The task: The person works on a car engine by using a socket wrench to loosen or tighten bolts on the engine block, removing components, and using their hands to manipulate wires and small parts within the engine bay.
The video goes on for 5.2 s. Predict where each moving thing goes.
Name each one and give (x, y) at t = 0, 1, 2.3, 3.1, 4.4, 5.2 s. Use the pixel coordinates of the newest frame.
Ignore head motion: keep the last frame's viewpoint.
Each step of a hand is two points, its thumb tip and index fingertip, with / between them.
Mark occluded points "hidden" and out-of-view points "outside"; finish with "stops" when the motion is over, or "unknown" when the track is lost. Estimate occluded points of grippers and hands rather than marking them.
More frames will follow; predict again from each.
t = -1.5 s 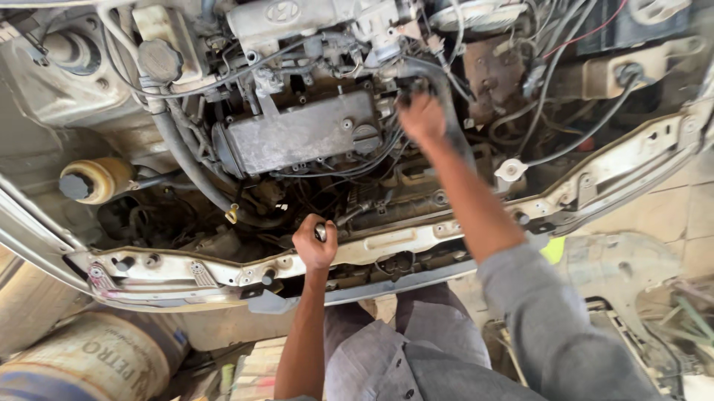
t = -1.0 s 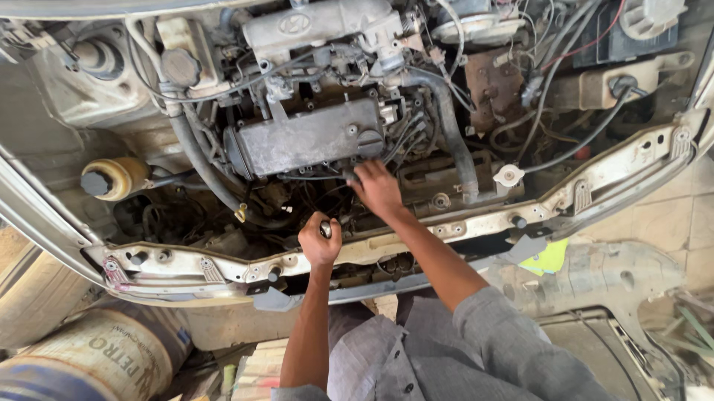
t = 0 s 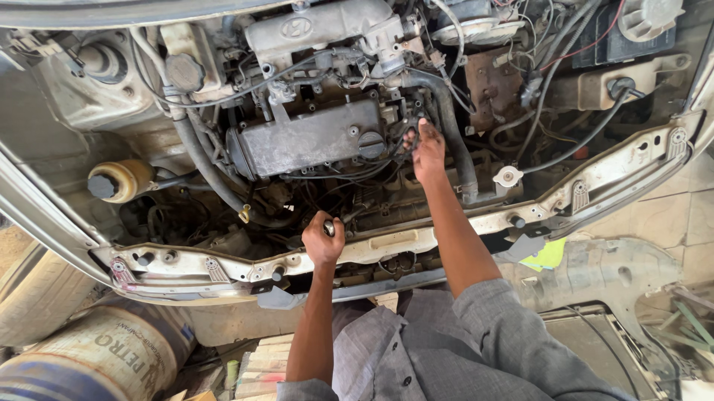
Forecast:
black spark plug wire: hidden (383, 168) (375, 161) (302, 193) stops
right hand: (424, 120)/(418, 126) (418, 123)/(427, 121) (425, 136)/(419, 128) (414, 128)/(433, 121) (410, 136)/(400, 132) (410, 136)/(392, 134)

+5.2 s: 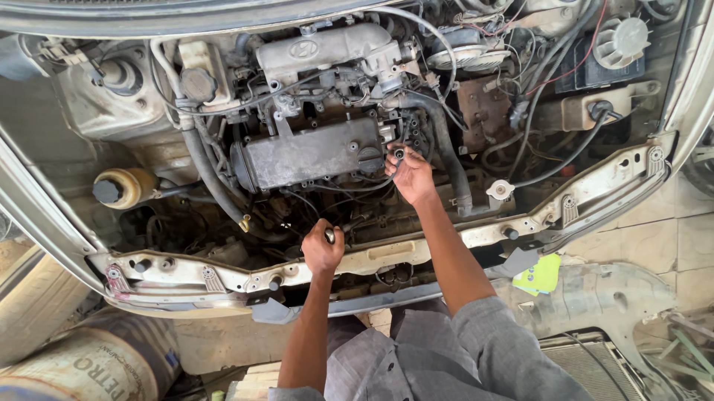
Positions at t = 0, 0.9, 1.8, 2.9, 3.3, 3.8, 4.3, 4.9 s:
long black spark plug wire: (363, 188) (305, 151) stops
black spark plug wire: hidden (384, 194) (374, 180) (381, 189) (375, 192) (339, 198) (318, 198) (336, 199)
right hand: (407, 149)/(390, 147) (403, 158)/(420, 152) (418, 152)/(414, 142) (417, 144)/(417, 144) (400, 157)/(412, 153) (355, 200)/(353, 186) (334, 207)/(331, 191) (396, 167)/(397, 165)

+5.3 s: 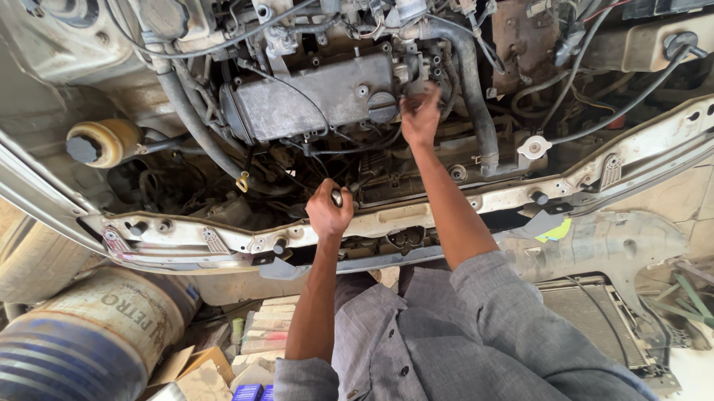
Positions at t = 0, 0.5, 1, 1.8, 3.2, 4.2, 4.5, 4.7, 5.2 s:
chrome ratchet wrench with black grip and socket extension: (337, 197) (339, 196) (338, 197) (339, 198) (338, 195) (340, 194) (339, 197) (348, 185) (421, 155)
left hand: (343, 187)/(338, 191) (344, 186)/(339, 189) (343, 186)/(339, 191) (345, 188)/(340, 192) (339, 186)/(336, 189) (338, 185)/(335, 188) (335, 182)/(332, 186) (334, 174)/(337, 185) (372, 135)/(372, 138)
right hand: (408, 101)/(422, 88) (400, 129)/(412, 102) (407, 143)/(426, 128) (462, 115)/(480, 100) (476, 137)/(491, 99) (477, 143)/(503, 108) (467, 141)/(505, 107) (429, 178)/(454, 133) (482, 165)/(496, 145)

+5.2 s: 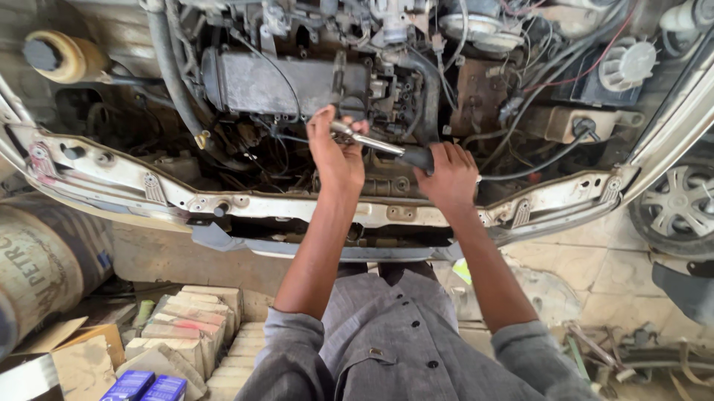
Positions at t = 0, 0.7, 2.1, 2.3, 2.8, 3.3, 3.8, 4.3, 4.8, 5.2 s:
chrome ratchet wrench with black grip and socket extension: (366, 140) (375, 170) (325, 183) (325, 183) (327, 183) (332, 184) (331, 182) (344, 196) (435, 120) (424, 116)
left hand: (327, 106)/(326, 111) (361, 142)/(358, 142) (319, 174)/(320, 172) (319, 174)/(321, 171) (320, 174)/(322, 170) (322, 174)/(324, 170) (318, 172)/(321, 168) (339, 187)/(335, 183) (424, 132)/(409, 94) (413, 138)/(395, 101)
right hand: (417, 166)/(430, 148) (402, 198)/(411, 183) (398, 44)/(403, 43) (397, 44)/(402, 46) (381, 88)/(402, 47) (392, 74)/(389, 40) (394, 64)/(388, 43) (364, 208)/(373, 183) (459, 136)/(470, 130) (447, 117)/(454, 112)

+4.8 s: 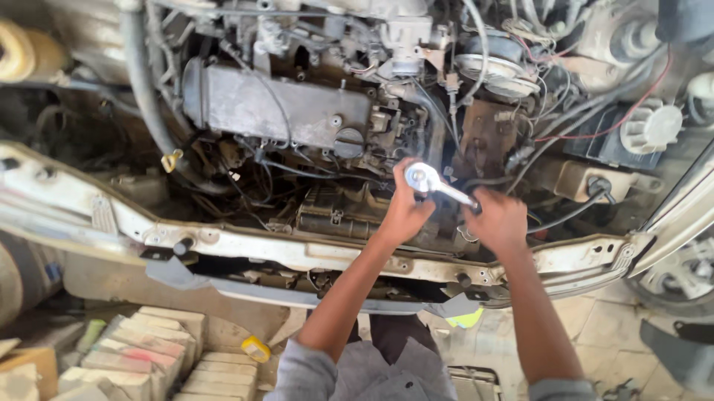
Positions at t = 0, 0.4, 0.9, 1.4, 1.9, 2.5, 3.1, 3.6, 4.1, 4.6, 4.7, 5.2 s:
chrome ratchet wrench with black grip and socket extension: (442, 187) (429, 176) (417, 175) (417, 175) (416, 174) (409, 166) (425, 155) (421, 153) (415, 130) (401, 121) (389, 125) (375, 174)
left hand: (428, 200)/(417, 158) (415, 198)/(400, 157) (407, 198)/(391, 156) (403, 198)/(390, 156) (403, 198)/(390, 154) (397, 172)/(399, 147) (410, 160)/(404, 148) (403, 159)/(398, 145) (399, 149)/(390, 143) (414, 153)/(397, 146) (418, 159)/(399, 150) (357, 248)/(355, 241)
right hand: (465, 205)/(477, 202) (453, 178)/(461, 175) (443, 181)/(450, 176) (442, 180)/(450, 178) (442, 179)/(449, 176) (431, 185)/(438, 179) (433, 154)/(454, 146) (449, 130)/(458, 140) (452, 82)/(489, 76) (389, 87)/(415, 43) (365, 95)/(372, 51) (338, 204)/(314, 204)

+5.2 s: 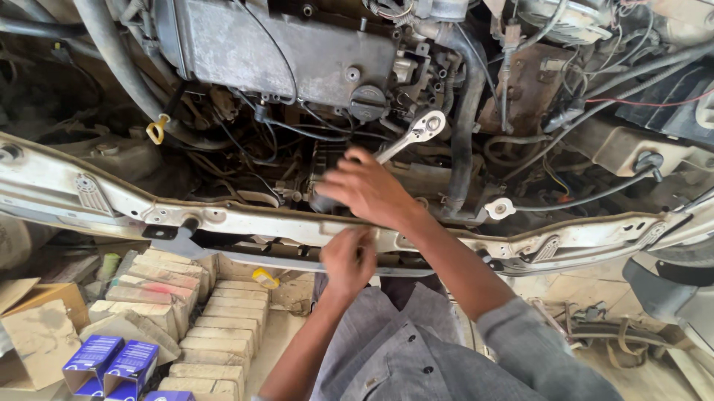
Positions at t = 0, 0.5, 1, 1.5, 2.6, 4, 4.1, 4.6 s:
chrome ratchet wrench with black grip and socket extension: (390, 151) (411, 146) (434, 145) (446, 132) (452, 132) (313, 283) (309, 282) (310, 277)
left hand: (369, 236)/(366, 228) (421, 152)/(416, 145) (441, 152)/(443, 143) (418, 160)/(383, 129) (408, 123)/(402, 99) (323, 238)/(344, 231) (313, 244)/(337, 237) (312, 245)/(339, 237)
right hand: (346, 187)/(318, 188) (403, 220)/(389, 215) (488, 173)/(476, 147) (512, 128)/(488, 115) (488, 157)/(478, 137) (422, 182)/(425, 183) (411, 124)/(420, 121) (405, 101)/(400, 96)

